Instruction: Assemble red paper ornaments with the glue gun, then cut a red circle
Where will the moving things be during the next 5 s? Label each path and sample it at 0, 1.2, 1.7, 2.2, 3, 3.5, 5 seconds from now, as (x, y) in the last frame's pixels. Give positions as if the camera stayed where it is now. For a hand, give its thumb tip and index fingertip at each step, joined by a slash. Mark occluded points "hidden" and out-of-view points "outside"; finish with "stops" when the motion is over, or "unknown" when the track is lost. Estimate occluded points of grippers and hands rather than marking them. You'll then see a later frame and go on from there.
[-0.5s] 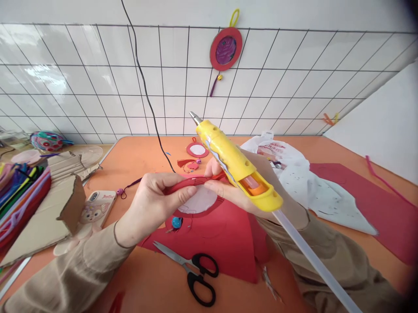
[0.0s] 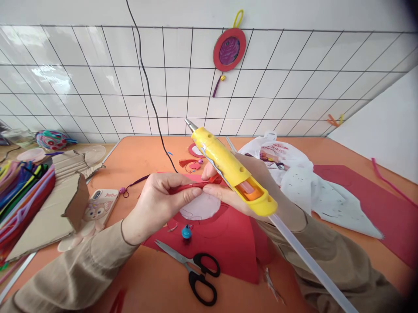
yellow hot glue gun: (231, 170) hidden (186, 175) stops
red paper ring ornament with blue bell: (198, 198) (163, 167) (165, 164) (202, 194) (213, 205) (215, 207) (203, 210)
left hand: (204, 188)/(203, 195) (157, 144)/(156, 148) (157, 143)/(159, 146) (201, 171)/(198, 188) (218, 194)/(205, 199) (217, 196)/(209, 202) (205, 181)/(194, 191)
right hand: (202, 186)/(211, 178) (169, 165)/(165, 160) (204, 150)/(186, 159) (213, 182)/(213, 185) (219, 183)/(220, 190) (216, 189)/(219, 186) (206, 207)/(221, 204)

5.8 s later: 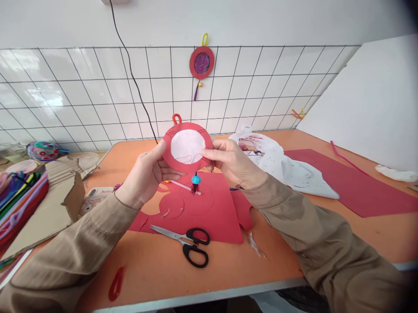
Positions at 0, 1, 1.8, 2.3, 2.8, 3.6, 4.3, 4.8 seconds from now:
yellow hot glue gun: hidden hidden (173, 163) (173, 163) (173, 163) (173, 163) (173, 154) (173, 147)
red paper ring ornament with blue bell: (187, 147) (187, 150) (187, 195) (175, 167) (174, 179) (177, 177) (178, 166) (169, 159)
left hand: (169, 138)/(180, 154) (188, 155)/(192, 165) (191, 192)/(190, 190) (174, 162)/(172, 162) unknown
right hand: (197, 151)/(201, 157) (195, 148)/(203, 156) (191, 190)/(212, 185) (192, 182)/(186, 167) (192, 179)/(194, 181) (192, 158)/(191, 159) unknown

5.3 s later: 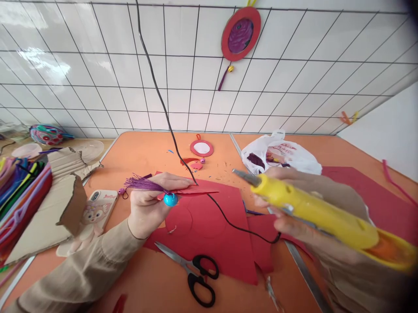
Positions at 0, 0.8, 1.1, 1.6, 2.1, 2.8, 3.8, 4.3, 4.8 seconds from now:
yellow hot glue gun: (206, 172) (271, 227) (274, 228) (268, 224) (269, 224) (266, 227) (272, 233) (299, 227) (246, 176)
red paper ring ornament with blue bell: (186, 191) (191, 194) (191, 197) (191, 195) (191, 195) (194, 196) (193, 193) (192, 192) (203, 206)
left hand: (182, 192)/(191, 186) (186, 196)/(198, 185) (186, 196)/(199, 187) (187, 195)/(197, 188) (194, 195)/(194, 197) (196, 194)/(182, 206) (193, 196)/(182, 204) (190, 192)/(174, 200) (200, 199)/(190, 204)

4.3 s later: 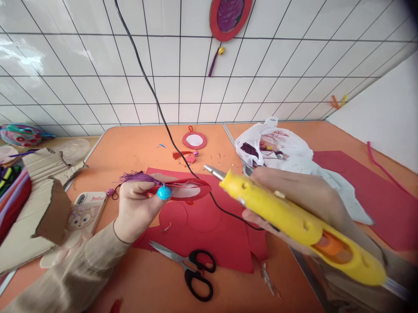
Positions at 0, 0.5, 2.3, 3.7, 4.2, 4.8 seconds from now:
yellow hot glue gun: (297, 223) (238, 169) hidden (157, 173) stops
red paper ring ornament with blue bell: (183, 190) (194, 205) (158, 176) (178, 187) (188, 177) (184, 190)
left hand: (180, 190)/(164, 200) (191, 196)/(182, 202) (156, 161)/(149, 162) (176, 172)/(173, 174) (174, 180)/(157, 193) (179, 181)/(173, 193)
right hand: (244, 200)/(267, 209) (202, 207)/(221, 191) (170, 140)/(174, 145) (192, 154)/(188, 158) (193, 160)/(195, 169) (183, 174)/(184, 178)

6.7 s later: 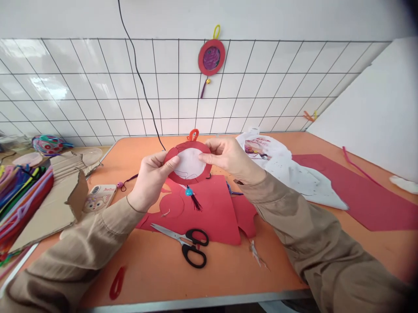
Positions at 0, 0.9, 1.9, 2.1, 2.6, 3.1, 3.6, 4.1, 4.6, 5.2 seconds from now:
red paper ring ornament with blue bell: (189, 163) (191, 166) (194, 172) (191, 169) (188, 167) (185, 164) (185, 167) (188, 170) (188, 170) (190, 175)
left hand: (186, 157)/(186, 156) (186, 169)/(194, 169) (192, 166)/(189, 175) (190, 168)/(188, 169) (182, 165)/(182, 163) (180, 158)/(179, 163) (180, 159)/(179, 162) (184, 162)/(181, 170) (185, 163)/(181, 168) (193, 174)/(190, 169)
right hand: (195, 157)/(199, 157) (197, 169)/(195, 152) (205, 153)/(198, 157) (197, 166)/(203, 169) (196, 168)/(194, 161) (203, 159)/(193, 149) (206, 159)/(191, 159) (205, 160)/(190, 161) (206, 161)/(199, 168) (203, 162)/(198, 173)

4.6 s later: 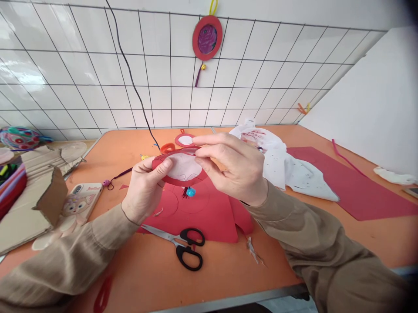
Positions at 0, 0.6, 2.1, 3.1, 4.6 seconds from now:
yellow hot glue gun: (146, 157) (146, 157) (146, 157) (159, 163) (231, 147)
red paper ring ornament with blue bell: (181, 166) (183, 172) (181, 174) hidden (164, 160)
left hand: (177, 158)/(173, 164) (186, 171)/(183, 165) (183, 165)/(183, 164) unknown
right hand: (201, 155)/(193, 164) (198, 157)/(192, 170) (194, 159)/(191, 167) (179, 158)/(167, 155) (211, 166)/(199, 158)

